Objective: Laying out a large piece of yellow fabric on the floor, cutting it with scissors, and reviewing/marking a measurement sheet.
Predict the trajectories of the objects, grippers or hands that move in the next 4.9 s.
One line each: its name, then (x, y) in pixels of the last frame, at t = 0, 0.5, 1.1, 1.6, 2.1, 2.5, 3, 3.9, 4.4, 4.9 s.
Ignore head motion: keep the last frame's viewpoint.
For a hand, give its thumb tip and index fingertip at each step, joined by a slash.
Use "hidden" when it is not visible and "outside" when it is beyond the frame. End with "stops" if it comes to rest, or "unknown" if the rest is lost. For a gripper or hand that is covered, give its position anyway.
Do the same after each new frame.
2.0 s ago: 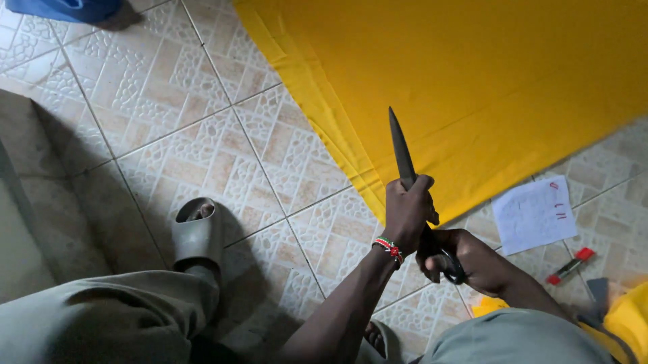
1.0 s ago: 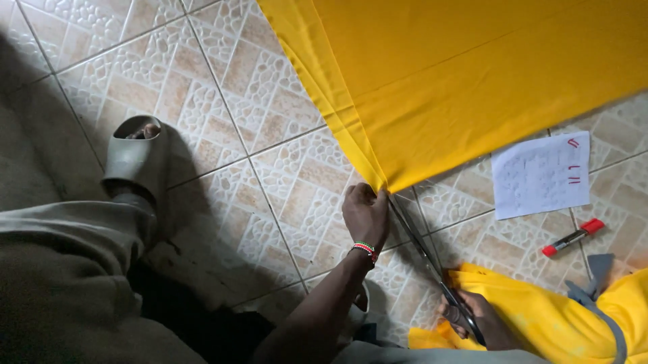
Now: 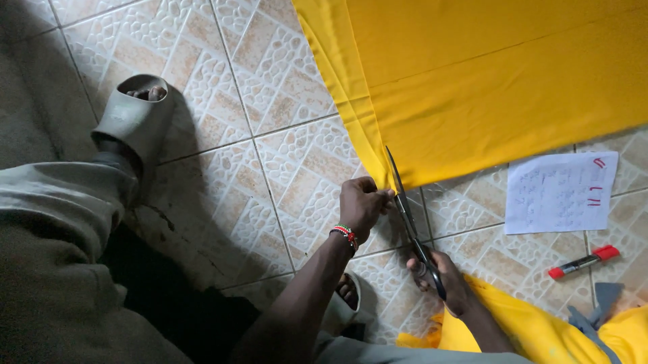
black-handled tailor scissors: (413, 231) (410, 225) (409, 224) (407, 220) (402, 200) (400, 192) (396, 173) (410, 178) (410, 167) (410, 160)
large yellow fabric sheet: (481, 76) (470, 78) (471, 80) (474, 82) (468, 80) (466, 74) (468, 69) (482, 72) (483, 65) (477, 57)
narrow yellow fabric strip: (342, 86) (334, 90) (327, 93) (330, 94) (318, 92) (303, 87) (294, 84) (302, 75) (291, 73) (269, 62)
left hand: (389, 193)/(389, 194) (388, 189)/(385, 189) (386, 194)/(383, 194) (389, 200)/(387, 197) (386, 205)/(386, 203) (386, 203)/(387, 202) (390, 200)/(389, 197) (386, 157)/(378, 134) (384, 155)/(377, 144) (378, 153)/(372, 150)
right hand: (415, 267)/(410, 266) (408, 255)/(411, 258) (400, 253)/(412, 263) (395, 252)/(410, 259) (391, 231)/(404, 240) (390, 225)/(403, 231) (388, 201)/(398, 209) (402, 210)/(415, 222) (404, 201)/(415, 214) (406, 197)/(415, 212)

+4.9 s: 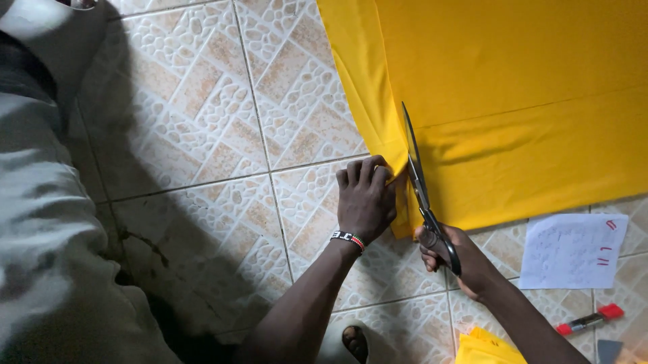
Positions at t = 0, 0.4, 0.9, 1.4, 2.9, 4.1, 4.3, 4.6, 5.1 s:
black-handled tailor scissors: (423, 194) (421, 187) (420, 177) (419, 153) (421, 99) (425, 79) (427, 74) (429, 72) (434, 63)
large yellow fabric sheet: (506, 109) (494, 101) (492, 82) (498, 50) (514, 7) outside stops
narrow yellow fabric strip: (373, 106) (369, 100) (366, 87) (367, 65) (368, 43) outside stops
left hand: (393, 183)/(389, 180) (392, 185)/(385, 183) (392, 186)/(388, 167) (392, 182)/(386, 174) (398, 178)/(391, 171) (404, 81)/(392, 32) (405, 85)/(393, 35) (396, 63)/(389, 10) (404, 51)/outside
right hand: (417, 230)/(424, 246) (413, 223)/(422, 236) (414, 220)/(412, 221) (405, 188)/(414, 203) (404, 135)/(416, 152) (419, 108)/(424, 133) (420, 106)/(421, 131) (421, 109)/(423, 132) (430, 96)/(428, 126)

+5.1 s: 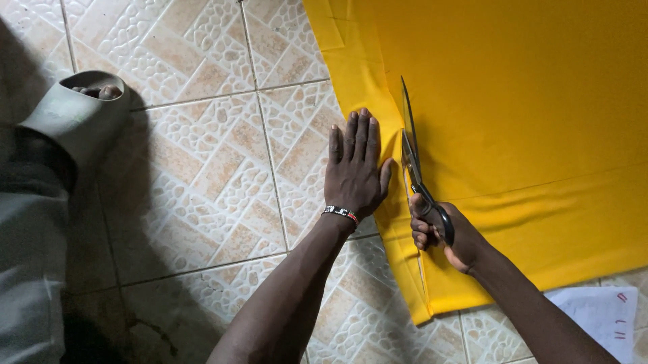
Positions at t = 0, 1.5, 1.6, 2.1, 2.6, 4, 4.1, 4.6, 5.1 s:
black-handled tailor scissors: (416, 169) (413, 150) (414, 146) (414, 141) (409, 139) (407, 107) (405, 105) (404, 106) (402, 97)
narrow yellow fabric strip: (387, 142) (387, 142) (387, 142) (387, 142) (387, 142) (378, 179) stops
left hand: (391, 159)/(373, 120) (396, 155)/(379, 113) (396, 154)/(381, 111) (390, 153)/(382, 116) (385, 141)/(383, 105) (393, 126)/(381, 78) (391, 122)/(380, 87) (387, 126)/(380, 69) (388, 116)/(383, 59)
right hand: (417, 195)/(417, 218) (402, 175)/(416, 196) (405, 173)/(419, 194) (406, 170)/(418, 191) (399, 161)/(409, 188) (402, 131)/(407, 153) (399, 128)/(405, 150) (394, 132)/(401, 152) (391, 118)/(402, 140)

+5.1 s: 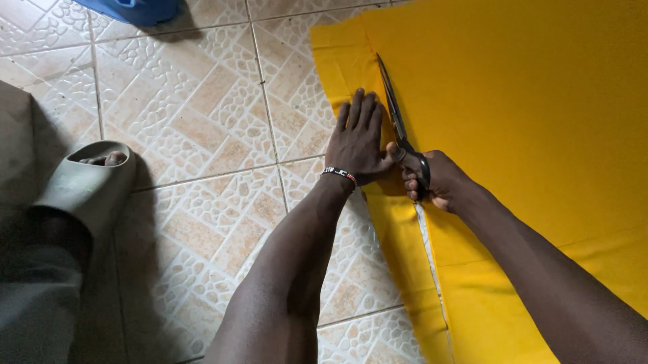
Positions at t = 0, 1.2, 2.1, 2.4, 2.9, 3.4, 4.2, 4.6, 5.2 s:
black-handled tailor scissors: (400, 131) (394, 111) (393, 98) (389, 94) (387, 100) (417, 227) (543, 280) (569, 355) outside
narrow yellow fabric strip: (390, 202) (390, 202) (390, 202) (390, 202) (390, 202) (419, 239) hidden hidden hidden
left hand: (390, 150)/(378, 105) (368, 131)/(364, 91) (376, 130)/(363, 93) (374, 130)/(362, 95) (377, 134)/(364, 96) (381, 171)/(370, 136) outside/(529, 358) (539, 354)/(528, 351) (550, 359)/(566, 332)
right hand: (393, 150)/(406, 168) (387, 128)/(399, 147) (379, 114)/(400, 132) (374, 108)/(395, 128) (384, 124)/(396, 138) (440, 270)/(461, 276) (575, 316)/(589, 331) outside outside

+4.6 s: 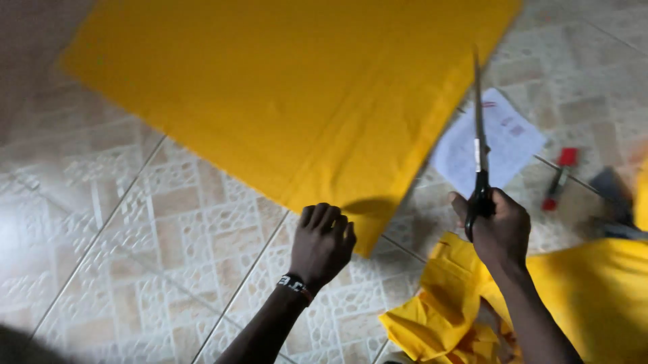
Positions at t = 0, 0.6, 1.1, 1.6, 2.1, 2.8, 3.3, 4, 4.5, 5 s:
black-handled tailor scissors: (481, 157) (595, 205) (559, 218) (568, 284) (568, 284) (568, 284) (568, 284) hidden hidden hidden
white paper measurement sheet: (488, 145) (488, 145) (488, 145) (488, 145) (488, 145) (425, 174) (334, 212) (24, 197) (21, 207) (13, 221)
red-capped marker pen: (559, 179) (559, 179) (559, 179) (470, 143) (475, 122) (492, 150) (474, 176) (47, 204) outside (3, 225)
left hand: (356, 226)/(349, 228) (411, 201)/(416, 170) (394, 224)/(391, 197) (421, 226)/(422, 196) outside/(618, 230) (400, 186)/(376, 171) (294, 215)/(298, 207) (13, 241)/(28, 222) (17, 244)/(10, 252) outside
right hand: (463, 197)/(478, 212) (576, 223)/(596, 247) (550, 224)/(558, 211) (450, 172)/(455, 145) (463, 156)/(466, 128) (468, 175)/(470, 153) (464, 195)/(472, 168) (165, 185)/(142, 141) (66, 227)/(67, 206) (101, 194)/(108, 209)

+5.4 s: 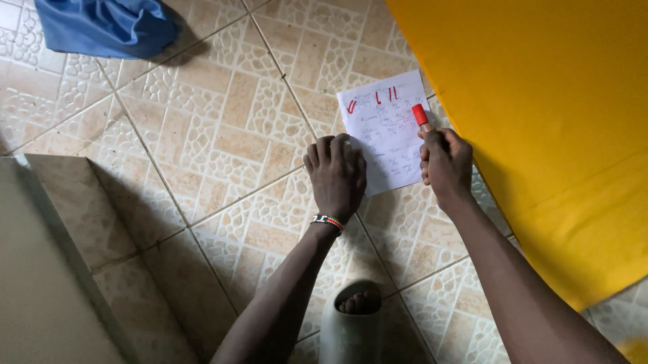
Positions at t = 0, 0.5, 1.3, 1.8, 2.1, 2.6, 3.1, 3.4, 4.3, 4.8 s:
white paper measurement sheet: (388, 132) (384, 130) (382, 130) (386, 131) (385, 131) (398, 132) (386, 147) (376, 147) stops
red-capped marker pen: (425, 127) (426, 128) (427, 129) (431, 130) (431, 130) (426, 132) (457, 128) (445, 124) (442, 129) (449, 127)
left hand: (359, 152)/(350, 141) (358, 154)/(345, 137) (356, 153)/(344, 136) (358, 153)/(346, 136) (366, 142)/(347, 128) (383, 143)/(369, 132) (360, 147)/(357, 136) (350, 146)/(349, 135) (349, 147)/(342, 125) (347, 141)/(341, 128)
right hand: (428, 129)/(420, 139) (433, 126)/(417, 138) (437, 124)/(416, 138) (445, 125)/(419, 137) (444, 125)/(419, 137) (440, 126)/(415, 142) (428, 130)/(439, 144) (415, 136)/(433, 141) (409, 144)/(435, 150) (413, 139)/(441, 148)

